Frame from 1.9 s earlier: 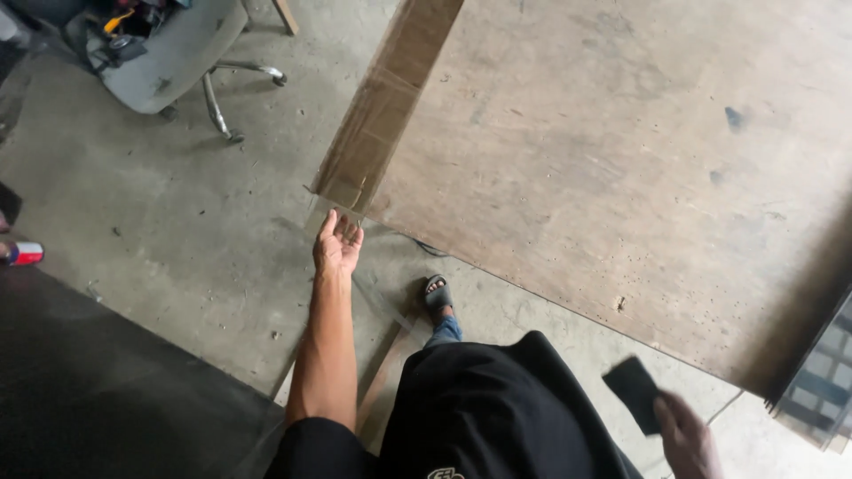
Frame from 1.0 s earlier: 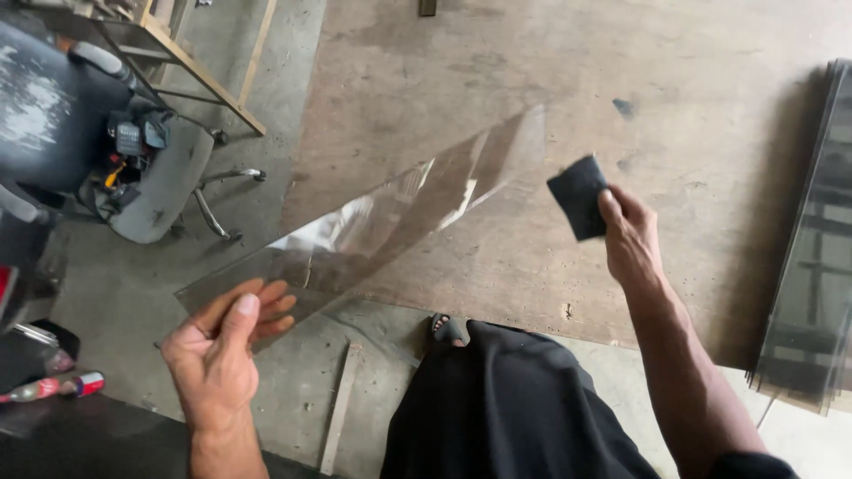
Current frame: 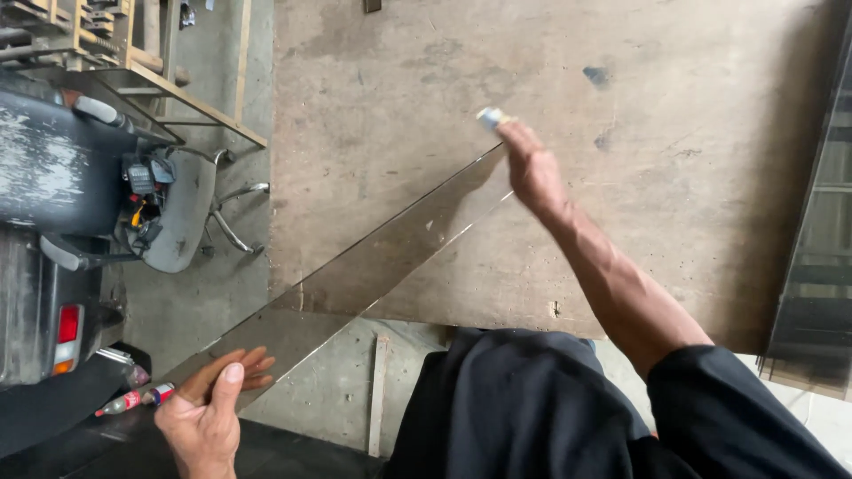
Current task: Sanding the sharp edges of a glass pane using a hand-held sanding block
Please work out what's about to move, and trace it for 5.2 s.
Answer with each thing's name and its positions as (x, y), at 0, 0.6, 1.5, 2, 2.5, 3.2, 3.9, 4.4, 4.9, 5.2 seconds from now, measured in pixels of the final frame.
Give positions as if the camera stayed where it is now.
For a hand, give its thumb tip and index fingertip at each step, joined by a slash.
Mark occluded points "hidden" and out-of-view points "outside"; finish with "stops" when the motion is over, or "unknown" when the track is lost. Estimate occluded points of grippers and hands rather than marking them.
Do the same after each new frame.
long tinted glass strip: (359, 270) (348, 285) (334, 284) (314, 297) (304, 325) (348, 308) (375, 294) (381, 289) (372, 297) (372, 285)
dark gray sanding block: (498, 125) (468, 149) (220, 323) (275, 281) (189, 387) (338, 286) (533, 165) (541, 162) (456, 224) (451, 205)
left hand: (234, 365)/(242, 354) (241, 365)/(250, 354) (253, 345)/(260, 345) (254, 346)/(264, 343) (232, 368)/(245, 363) (263, 373)/(263, 359) (248, 393)/(257, 370) (239, 397)/(253, 368) (225, 414)/(258, 366) (254, 364)/(254, 348)
right hand: (508, 144)/(495, 128) (473, 172)/(447, 147) (276, 329)/(224, 323) (301, 305)/(263, 290) (247, 387)/(204, 381) (387, 307)/(346, 296) (541, 181)/(513, 160) (549, 174)/(521, 154) (498, 226)/(472, 213) (492, 220)/(467, 192)

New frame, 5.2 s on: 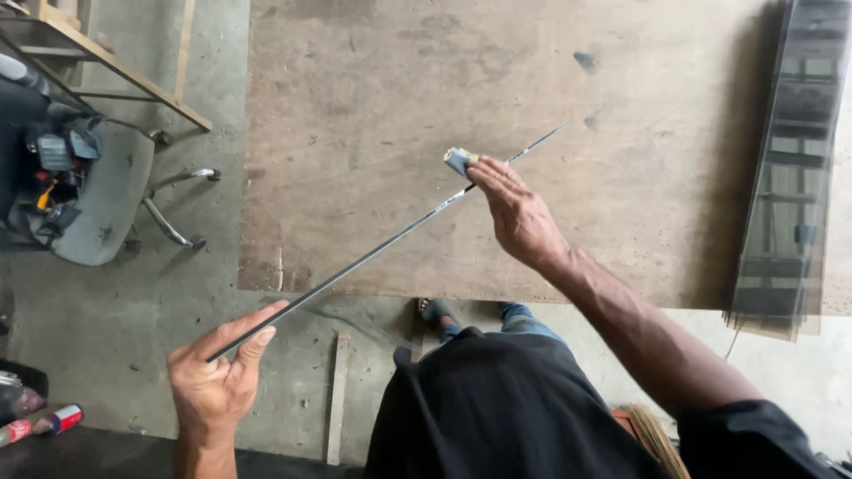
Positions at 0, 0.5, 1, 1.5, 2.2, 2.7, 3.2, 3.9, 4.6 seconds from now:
long tinted glass strip: (397, 237) (388, 231) (391, 228) (385, 238) (360, 240) (369, 230) (394, 127) outside (328, 202)
dark gray sanding block: (466, 164) (512, 121) (533, 122) (414, 198) (426, 141) (499, 88) (575, 162) (583, 171) (323, 135)
left hand: (267, 324)/(266, 306) (255, 314)/(250, 296) (259, 312)/(259, 298) (279, 302)/(282, 293) (266, 305)/(276, 298) (249, 307)/(259, 299) (229, 174)/(113, 18) outside (193, 278)/(192, 265)
right hand: (506, 179)/(483, 150) (526, 141)/(503, 114) (550, 135)/(523, 124) (464, 206)/(418, 182) (437, 180)/(413, 158) (519, 107)/(495, 88) (583, 168)/(584, 149) (587, 198)/(591, 183) (367, 140)/(334, 120)

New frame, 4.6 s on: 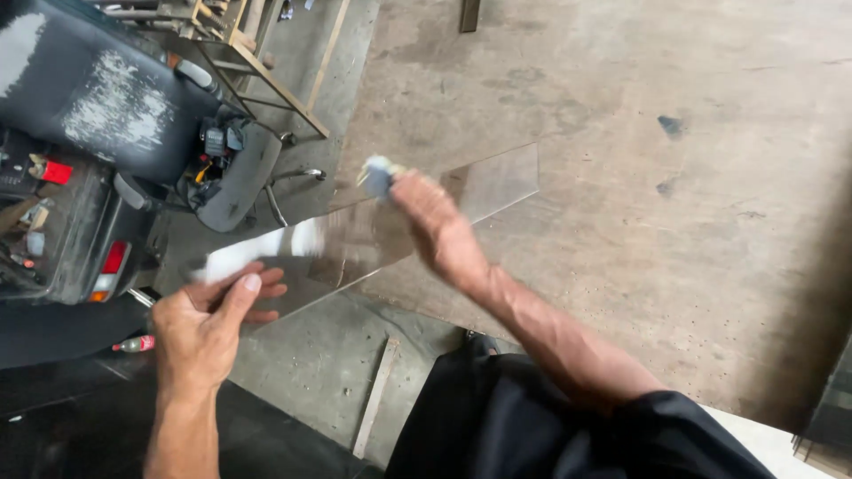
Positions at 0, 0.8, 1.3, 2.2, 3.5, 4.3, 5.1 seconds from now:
long tinted glass strip: (373, 237) (364, 249) (363, 252) (339, 274) (391, 273) (400, 273) (350, 276)
dark gray sanding block: (385, 180) (364, 197) (298, 229) (291, 269) (528, 176) (453, 218) (277, 289)
left hand: (257, 278)/(261, 268) (252, 293)/(259, 284) (271, 305)/(274, 294) (276, 312)/(285, 307) (271, 339)/(276, 328) (277, 346)/(284, 336) (273, 313)/(274, 316)
right hand: (419, 189)/(397, 168) (409, 229)/(382, 198) (359, 254)/(335, 223) (320, 295)/(294, 277) (541, 197)/(522, 178) (491, 237)/(464, 220) (294, 308)/(267, 296)

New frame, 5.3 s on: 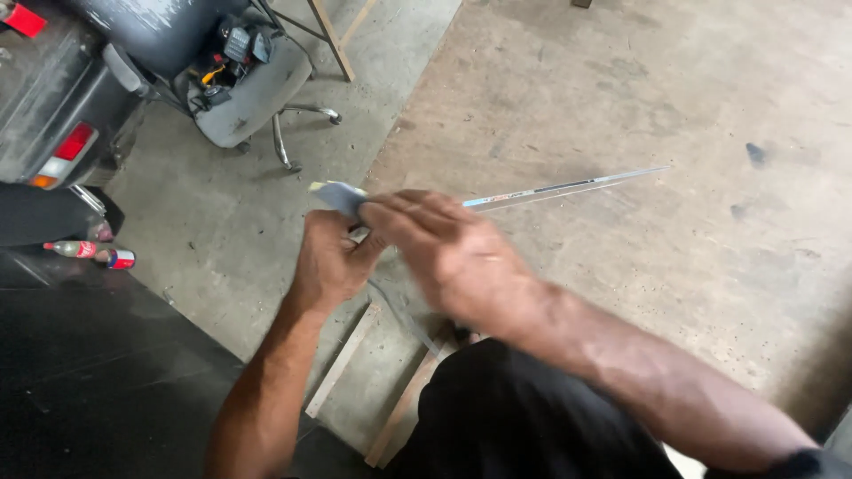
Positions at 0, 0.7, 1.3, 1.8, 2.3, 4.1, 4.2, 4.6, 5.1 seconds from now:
long tinted glass strip: (499, 202) (507, 197) (515, 203) (509, 194) (450, 200) hidden hidden hidden hidden
dark gray sanding block: (349, 201) (364, 165) (573, 133) (620, 127) (622, 125) (645, 151) (632, 156) (544, 170) (445, 144)
left hand: (390, 223)/(385, 228) (408, 215)/(414, 224) (417, 217)/(420, 212) (403, 211)/(401, 214) (342, 231)/(349, 222) unknown
right hand: (406, 232)/(380, 205) (433, 222)/(391, 185) (576, 173)/(568, 144) (619, 158)/(617, 137) (619, 159)/(612, 128) (655, 167)/(637, 152) (655, 177)/(633, 160) (592, 202)/(571, 181) (504, 234)/(472, 164)

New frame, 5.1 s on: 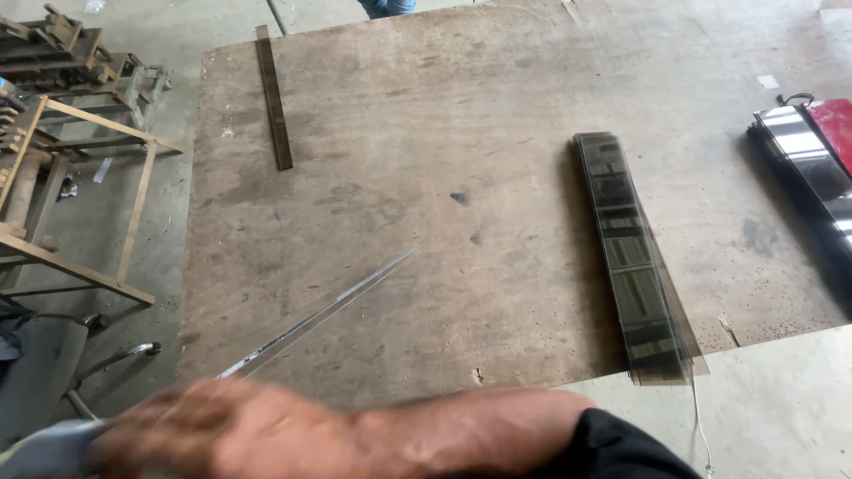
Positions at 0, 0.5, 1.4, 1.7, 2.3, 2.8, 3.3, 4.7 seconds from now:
long tinted glass strip: hidden (266, 352) (267, 324) (257, 330) (254, 344) (258, 327) (260, 321) (238, 340)
dark gray sanding block: (67, 444) (117, 420) (230, 325) (343, 283) (395, 265) (258, 310) (93, 364) (375, 241)
right hand: (198, 460)/(125, 428) (216, 428)/(158, 407) (278, 337)/(231, 317) (374, 291)/(347, 279) (417, 268)/(393, 260) (318, 327)/(256, 307) (235, 364)/(132, 346) (399, 266)/(374, 237)

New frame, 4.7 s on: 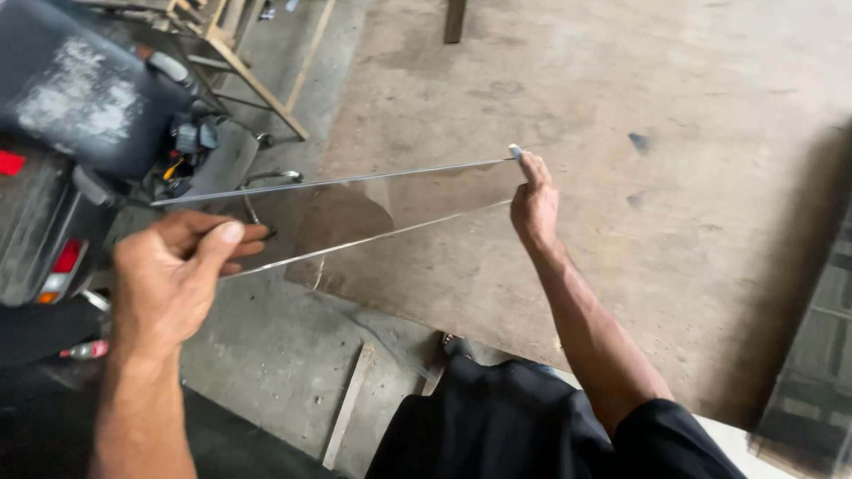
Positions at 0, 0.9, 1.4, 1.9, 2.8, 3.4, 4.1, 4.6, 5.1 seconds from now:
long tinted glass strip: (353, 213) (340, 228) (350, 151) (337, 167) (319, 191) (327, 198) (353, 208) (338, 210) (371, 258)
dark gray sanding block: (518, 156) (377, 168) (575, 209) (573, 238) (302, 145) (239, 168) (265, 219) (576, 155) (586, 201)
left hand: (234, 223)/(241, 229) (238, 248)/(244, 248) (180, 123)/(105, 19) unknown
right hand: (532, 193)/(519, 152) (432, 190)/(401, 162) (592, 230)/(583, 215) (576, 234)/(568, 229) (335, 192)/(312, 156) (295, 202)/(253, 174) (338, 251)/(290, 216) (586, 186)/(570, 160) (419, 262)/(384, 284)

